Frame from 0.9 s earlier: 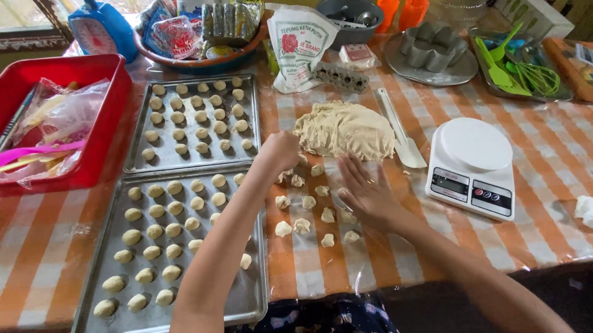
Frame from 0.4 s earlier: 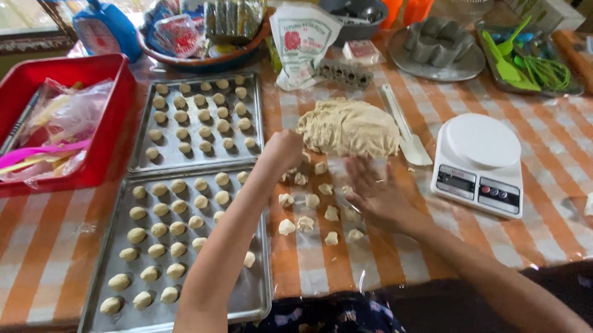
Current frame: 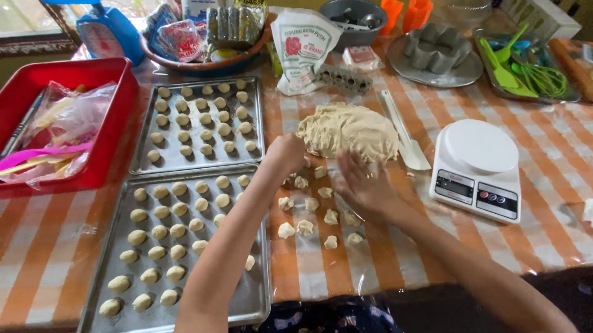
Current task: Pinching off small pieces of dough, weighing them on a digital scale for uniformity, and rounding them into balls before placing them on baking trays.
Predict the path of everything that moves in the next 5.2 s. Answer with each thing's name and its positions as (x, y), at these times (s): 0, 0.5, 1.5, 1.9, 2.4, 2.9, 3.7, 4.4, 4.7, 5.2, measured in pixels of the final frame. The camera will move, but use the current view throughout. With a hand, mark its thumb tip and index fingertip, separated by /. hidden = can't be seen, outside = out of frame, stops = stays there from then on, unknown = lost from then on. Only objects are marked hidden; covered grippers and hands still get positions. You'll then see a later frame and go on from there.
small dough ball: hidden hidden hidden hidden (387, 196) (376, 175) (196, 299) (189, 297) stops
small dough piece: (346, 195) (346, 195) (346, 195) (346, 195) (346, 195) (346, 195) (346, 195) (349, 206) hidden hidden
left hand: (301, 164)/(293, 157) (301, 161)/(294, 156) (298, 160)/(295, 159) (301, 160)/(297, 158) (330, 168)/(335, 159) (366, 177)/(379, 169) (195, 308)/(195, 295) (287, 169)/(299, 161) (297, 153)/(293, 154) (298, 161)/(289, 155)
right hand: (333, 191)/(335, 158) (333, 189)/(336, 158) (338, 198)/(337, 166) (332, 182)/(336, 152) (405, 135)/(387, 116) (383, 158)/(374, 152) (376, 170)/(368, 166) (357, 216)/(340, 206) (377, 201)/(371, 194) (368, 225)/(350, 204)

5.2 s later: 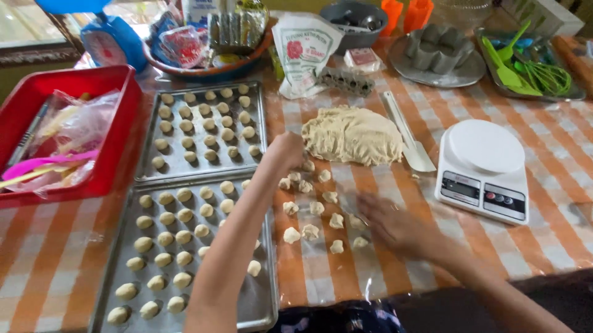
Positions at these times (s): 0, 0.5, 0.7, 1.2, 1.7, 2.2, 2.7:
left hand: (302, 164)/(292, 158) (296, 163)/(290, 158) (296, 162)/(288, 156) (298, 163)/(291, 157) (297, 161)/(293, 158) (297, 157)/(293, 158) (288, 157)/(292, 161)
right hand: (373, 227)/(355, 206) (386, 226)/(372, 201) (365, 207)/(351, 188) (374, 233)/(351, 211) (367, 219)/(356, 195) (356, 198)/(349, 170) (355, 186)/(353, 152)

